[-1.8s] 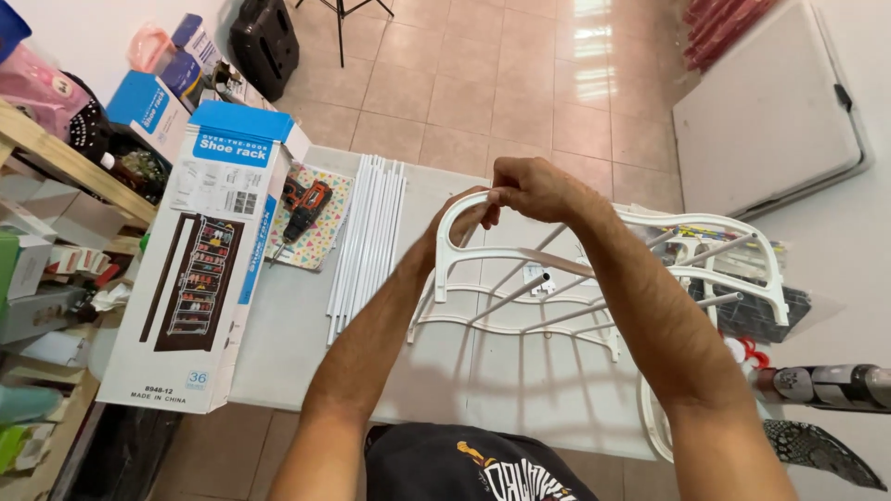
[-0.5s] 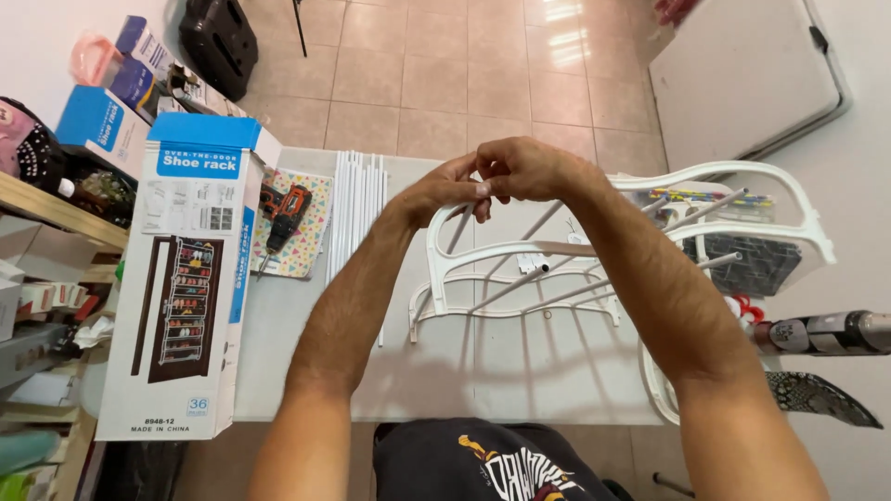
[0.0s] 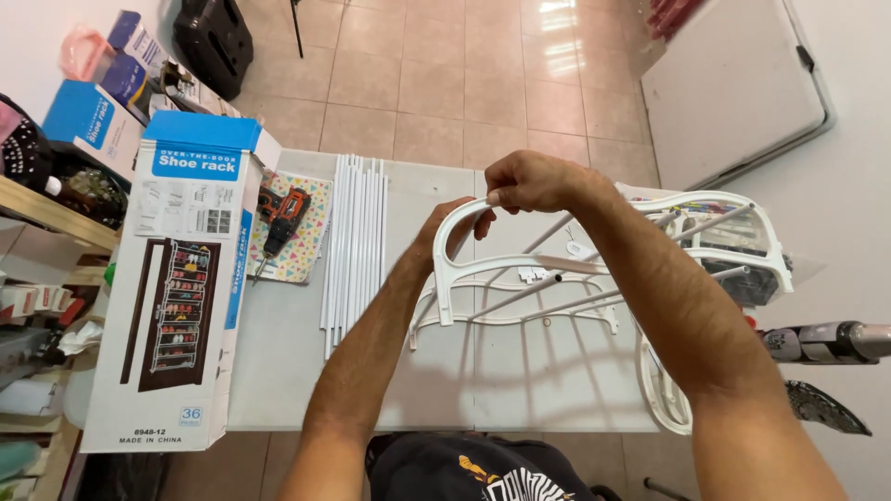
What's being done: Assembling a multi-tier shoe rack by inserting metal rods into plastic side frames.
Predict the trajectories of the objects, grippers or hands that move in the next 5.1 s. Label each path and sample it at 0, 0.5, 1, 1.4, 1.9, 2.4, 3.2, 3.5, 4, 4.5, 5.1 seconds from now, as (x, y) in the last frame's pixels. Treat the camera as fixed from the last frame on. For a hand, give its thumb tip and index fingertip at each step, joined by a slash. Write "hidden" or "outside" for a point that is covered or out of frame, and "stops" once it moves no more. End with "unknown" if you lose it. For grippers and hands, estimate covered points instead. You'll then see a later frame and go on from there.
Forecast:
white wavy plastic side frame: (599, 266) (605, 261) (608, 273) (604, 280) (575, 294) (630, 268) (584, 284) (587, 290) (612, 278) stops
left hand: (479, 206)/(487, 221) (483, 205)/(488, 227) (461, 322)/(465, 323) (562, 302)/(524, 254) (497, 266)/(510, 265) (511, 250)/(530, 244) (408, 279)/(424, 267) (431, 288)/(441, 267) (462, 281)/(465, 263) (487, 290)/(488, 272) (499, 290)/(501, 272)
right hand: (491, 197)/(490, 207) (498, 195)/(499, 206) (506, 198)/(506, 206) (553, 193)/(555, 155) (675, 285)/(674, 291) (675, 280)/(667, 277) (790, 277)/(781, 270) (797, 284)/(789, 275) (806, 275)/(803, 265) (800, 275)/(795, 267) (811, 281)/(806, 270)

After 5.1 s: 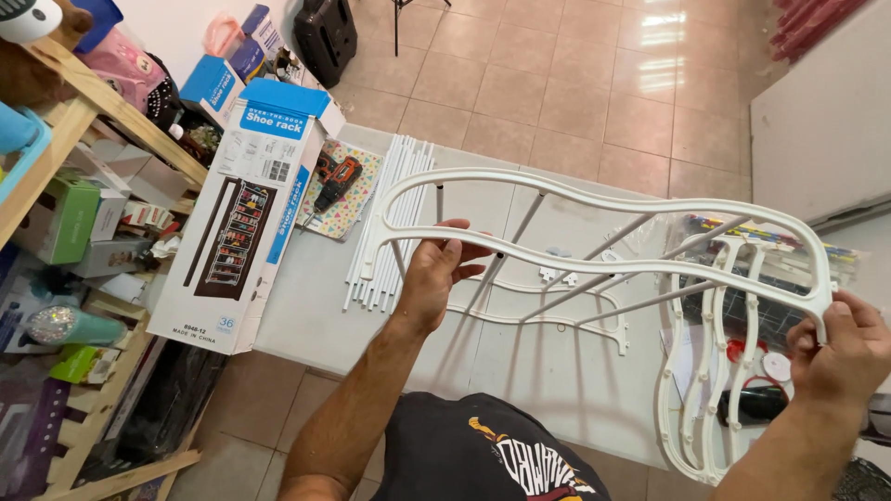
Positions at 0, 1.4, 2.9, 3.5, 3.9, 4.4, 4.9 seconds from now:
white wavy plastic side frame: (585, 266) (582, 267) (562, 264) (565, 264) (586, 269) (594, 274) (587, 268)

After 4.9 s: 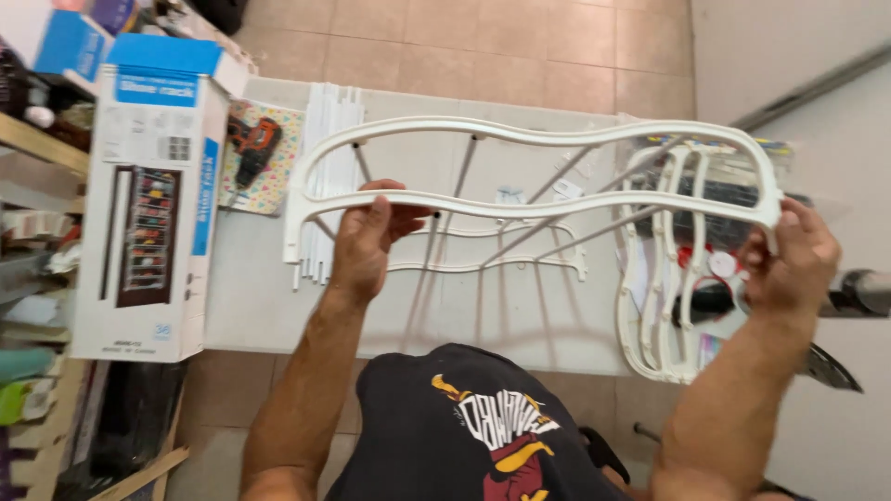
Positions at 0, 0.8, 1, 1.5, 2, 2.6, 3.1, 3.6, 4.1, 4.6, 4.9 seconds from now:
white wavy plastic side frame: (529, 210) (509, 209) (520, 211) (519, 207) (474, 225) (463, 219) (467, 226) (465, 222) (471, 215) (476, 217) (445, 218)
white side frame with inserted metal rods: (480, 248) (480, 248) (480, 248) (480, 248) (458, 253) (467, 247) (462, 248) (461, 256) (456, 247) stops
left hand: (381, 198)/(400, 190) (361, 193)/(384, 188) (360, 195)/(385, 189) (371, 200)/(395, 191) (331, 167)/(340, 151) (369, 161)/(382, 173) (361, 161)/(371, 177) (346, 157)/(359, 169) (265, 224)/(338, 233) (270, 220)/(330, 238) (274, 223)/(324, 233)
right hand: (784, 213)/(780, 204) (856, 235)/(785, 214) outside/(877, 254) (383, 150)/(366, 122) (362, 146)/(366, 143) (360, 143)/(378, 148) (373, 146)/(382, 146) (364, 148)/(376, 145) (363, 142)/(371, 139) (360, 139)/(378, 141) (333, 154)/(340, 120)

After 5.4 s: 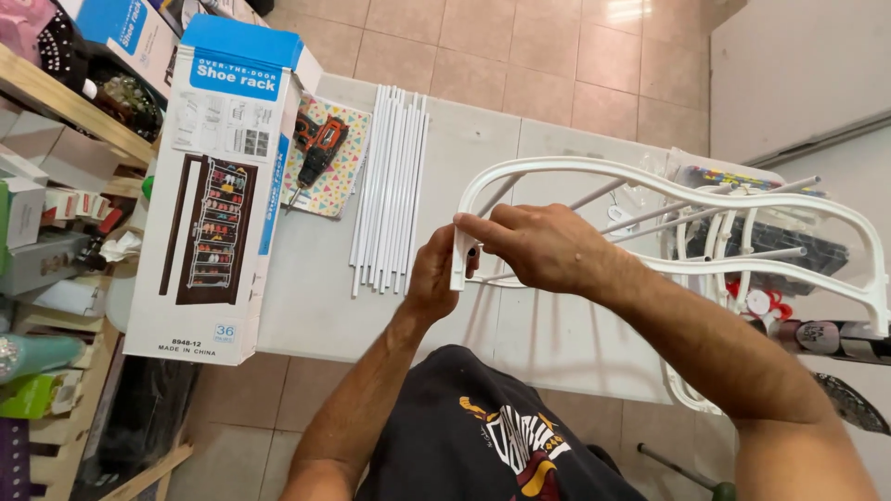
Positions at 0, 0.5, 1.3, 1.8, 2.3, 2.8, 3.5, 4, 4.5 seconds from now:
white wavy plastic side frame: (665, 266) (669, 265) (661, 266) (668, 264) (665, 261) (692, 261) (695, 249) stops
white side frame with inserted metal rods: (526, 278) (526, 279) (515, 277) (517, 277) (570, 261) (639, 283) (647, 284) (653, 282) (637, 280)
left hand: (459, 242)/(477, 243) (457, 244)/(475, 248) (438, 234)/(485, 225) (476, 231)/(490, 242) (480, 246)/(494, 221) (557, 264)/(563, 240) (570, 252)/(577, 242) (573, 249)/(574, 242) (575, 248)/(560, 238)
right hand: (490, 242)/(455, 212) (489, 244)/(452, 212) (495, 240)/(455, 221) (491, 249)/(474, 194) (631, 257)/(640, 252) (569, 261)/(555, 245) (560, 246)/(554, 248) (561, 247)/(554, 257) (541, 248)/(535, 256)

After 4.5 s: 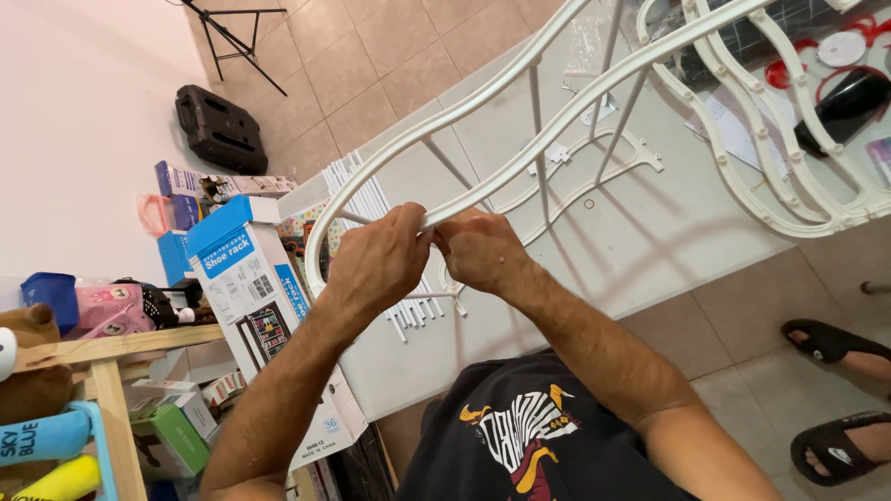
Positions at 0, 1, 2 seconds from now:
white side frame with inserted metal rods: (548, 195) (529, 208) (544, 206)
left hand: (430, 231)/(417, 229) (432, 236)/(419, 235) (405, 151)/(422, 138)
right hand: (434, 237)/(444, 242) (439, 239)/(451, 249) (431, 147)/(418, 150)

